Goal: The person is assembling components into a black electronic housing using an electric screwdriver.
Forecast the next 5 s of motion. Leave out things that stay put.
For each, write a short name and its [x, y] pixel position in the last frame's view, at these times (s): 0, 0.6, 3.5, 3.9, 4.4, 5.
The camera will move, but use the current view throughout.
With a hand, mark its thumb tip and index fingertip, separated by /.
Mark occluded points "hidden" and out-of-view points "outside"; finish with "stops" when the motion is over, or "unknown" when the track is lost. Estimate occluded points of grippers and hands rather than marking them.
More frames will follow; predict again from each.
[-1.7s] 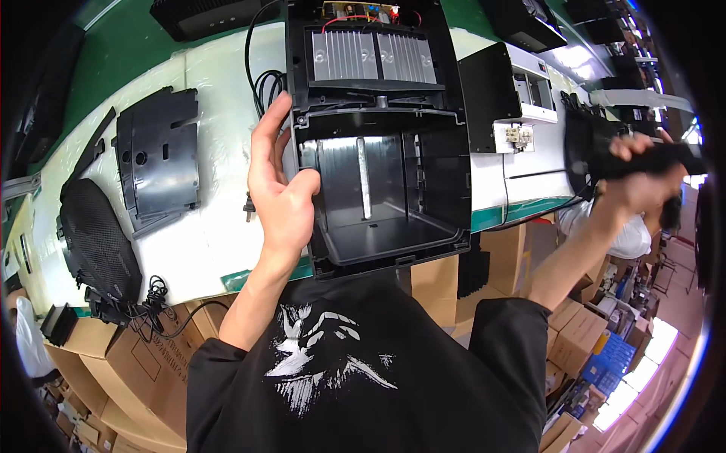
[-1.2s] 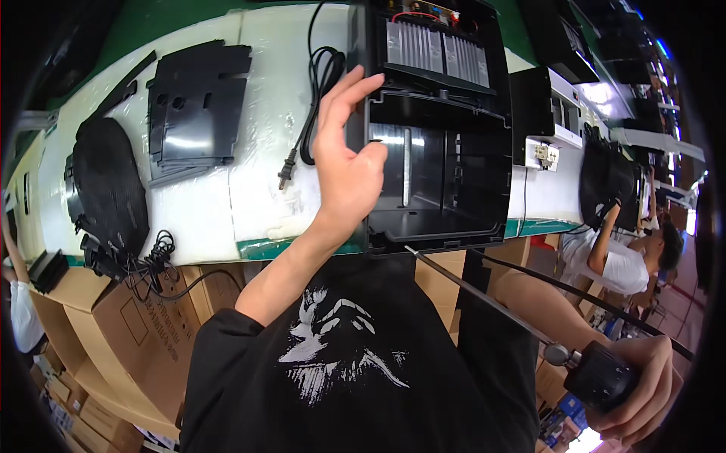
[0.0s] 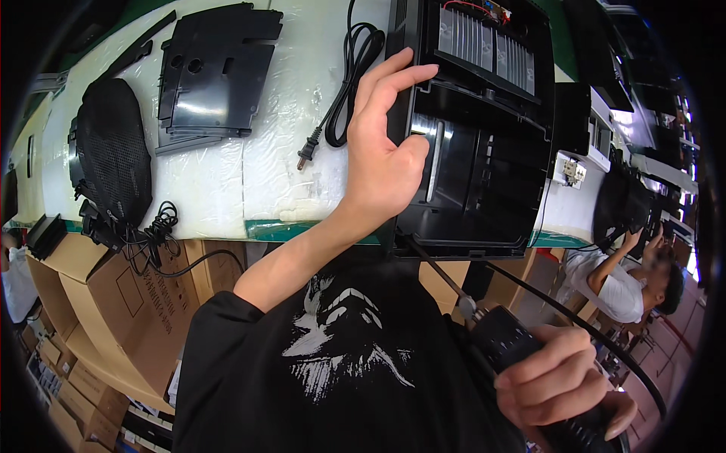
black electric screwdriver: [522, 360] [495, 341] [488, 328] [458, 320] [444, 322] [646, 279]
left hand: [409, 138]/[435, 77] [411, 139]/[442, 77] [413, 139]/[444, 78] [420, 145]/[457, 89] [421, 143]/[456, 86] [406, 141]/[437, 83]
right hand: [516, 437]/[617, 418] [482, 402]/[592, 382] [486, 381]/[487, 368] outside/[557, 408] [539, 437]/[489, 384] [673, 291]/[666, 254]

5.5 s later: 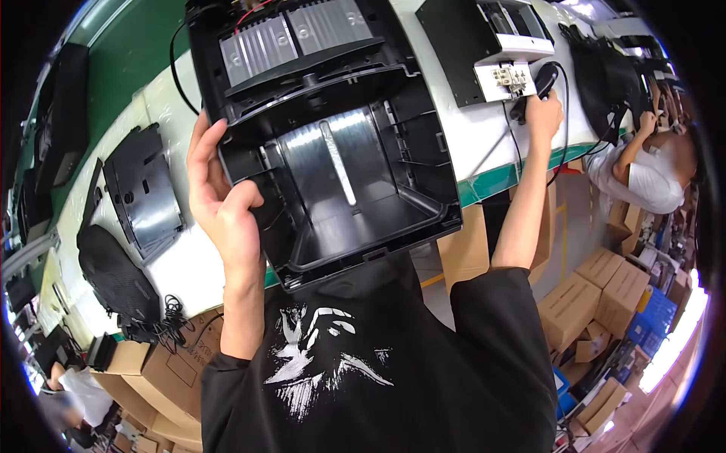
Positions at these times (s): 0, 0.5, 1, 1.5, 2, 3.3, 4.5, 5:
black housing with heat sinks: [323, 125] [310, 110] [290, 89] [139, 20] hidden outside stops
left hand: [252, 194]/[227, 116] [184, 168]/[172, 136] [258, 166]/[265, 152] [150, 69]/[173, 35] outside [289, 106]/[304, 75] [284, 112]/[301, 80] [285, 114]/[301, 79]
right hand: [533, 88]/[545, 93] [506, 185]/[498, 153] [471, 239]/[446, 123] unknown

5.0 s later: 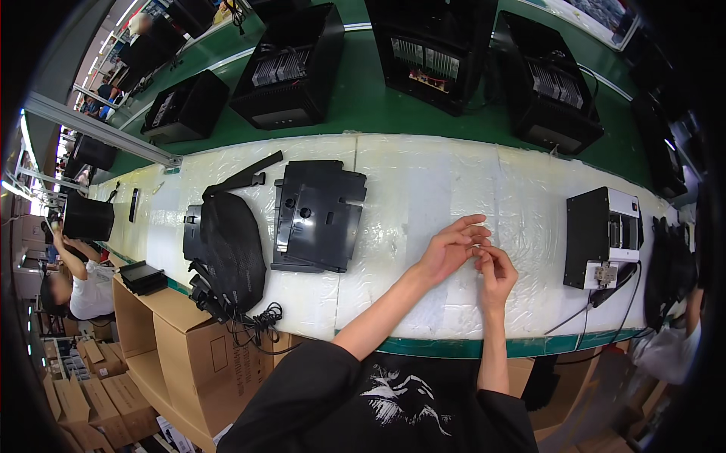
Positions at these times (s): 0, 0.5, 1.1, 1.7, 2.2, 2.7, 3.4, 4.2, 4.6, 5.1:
left hand: [465, 240]/[483, 218] [403, 201]/[409, 178] [350, 203]/[348, 178] [368, 200]/[367, 176] [443, 235]/[461, 212] [446, 243]/[464, 216] [447, 251]/[469, 222] [450, 255]/[472, 226] [455, 250]/[471, 228] [362, 125]/[363, 93]
right hand: [486, 254]/[481, 248] [482, 251]/[478, 248] [479, 250]/[477, 247] [475, 250]/[474, 245] [474, 249]/[475, 244] [470, 253]/[472, 247] [470, 256]/[473, 255] [468, 260]/[472, 258] [468, 258]/[472, 258] [470, 252]/[471, 251]

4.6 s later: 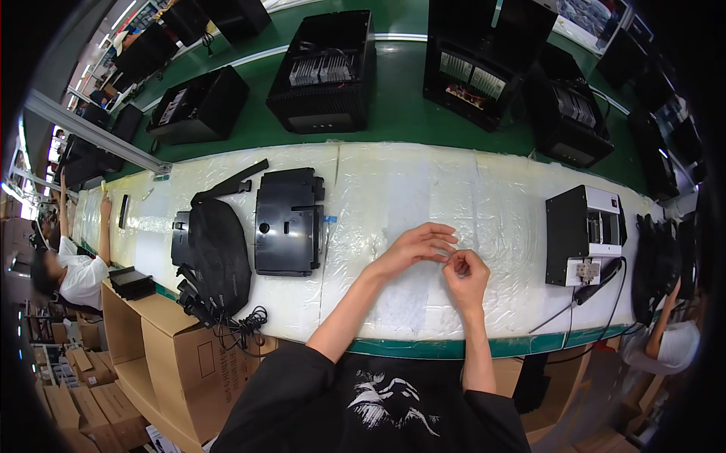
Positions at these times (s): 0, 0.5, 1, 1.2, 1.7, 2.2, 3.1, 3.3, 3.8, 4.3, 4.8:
black housing with heat sinks: [323, 72] [323, 72] [348, 63] [375, 83] [421, 222] [406, 238] [400, 235] [407, 233] [414, 239] stops
bundled black power cord: hidden hidden hidden hidden [405, 186] [395, 195] [413, 176] [530, 193] [485, 342] [489, 335] [486, 336]
left hand: [436, 252]/[451, 231] [344, 133]/[345, 103] [326, 98]/[332, 80] [360, 107]/[364, 88] [398, 320]/[410, 307] [438, 326]/[440, 323] [463, 318]/[455, 294] [454, 319]/[450, 304] [450, 331]/[469, 318] [450, 326]/[458, 310] [445, 326]/[457, 315]
right hand: [449, 261]/[453, 260] [451, 255]/[452, 253] [451, 245]/[451, 245] [451, 245]/[452, 245] [488, 245]/[482, 239] [409, 164]/[419, 154] [415, 140]/[409, 105] [549, 166]/[568, 133] [528, 357]/[540, 346] [470, 334]/[472, 335] [471, 336]/[472, 336]

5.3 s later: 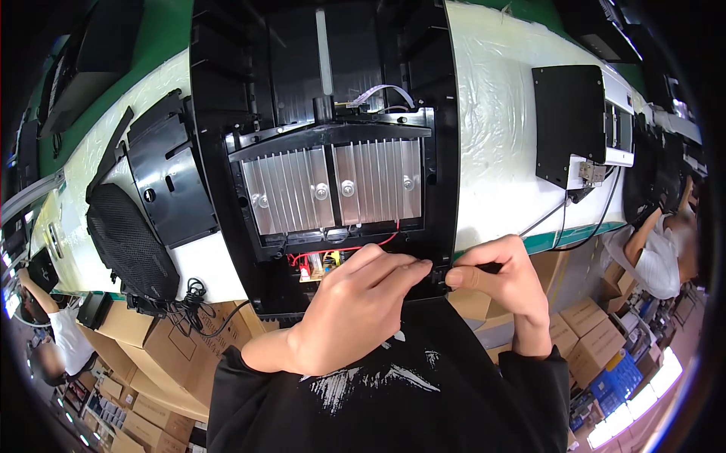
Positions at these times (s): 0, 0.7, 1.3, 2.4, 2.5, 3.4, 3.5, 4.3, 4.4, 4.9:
black housing with heat sinks: [329, 153] [337, 137] [329, 153] stops
black plastic divider panel: [170, 172] [170, 172] [170, 172] [539, 21] [537, 19] [357, 49] [355, 49] [354, 68] [350, 69] [331, 76]
bundled black power cord: [465, 272] [451, 277] [449, 289] [452, 301] stops
left hand: [405, 277]/[426, 264] [404, 275]/[429, 262] [212, 186]/[136, 181] [400, 107]/[374, 86] [414, 107]/[381, 91] [181, 144]/[181, 141] [161, 138]/[161, 128] [197, 123]/[190, 110] [196, 126]/[193, 112] [187, 127]/[189, 106]
right hand: [448, 280]/[450, 284] [446, 261]/[452, 258] [468, 233]/[467, 250] [584, 150]/[616, 117] [576, 147]/[610, 111] [441, 96]/[439, 80] [435, 97]/[433, 81] [426, 112]/[457, 78] [426, 112]/[458, 75] [420, 114]/[451, 82]

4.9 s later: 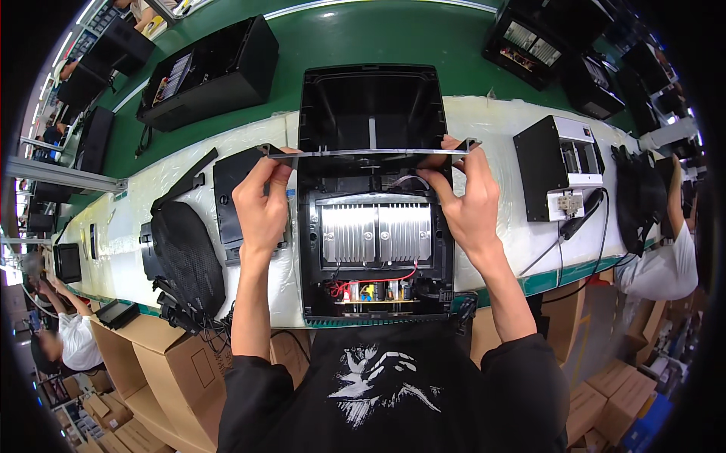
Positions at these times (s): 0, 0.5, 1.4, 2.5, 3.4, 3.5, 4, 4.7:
left hand: [284, 166]/[290, 152] [284, 167]/[290, 155] [282, 169]/[289, 158] [296, 172]/[284, 141] [434, 157]/[419, 172] [428, 163]/[418, 178] [370, 176]/[387, 158] [361, 175]/[380, 161]
right hand: [430, 172]/[445, 149] [430, 172]/[446, 148] [428, 169]/[442, 156] [428, 174]/[452, 130] [426, 171]/[444, 151] [424, 172]/[441, 152] [428, 171]/[444, 158] [427, 171]/[431, 165]

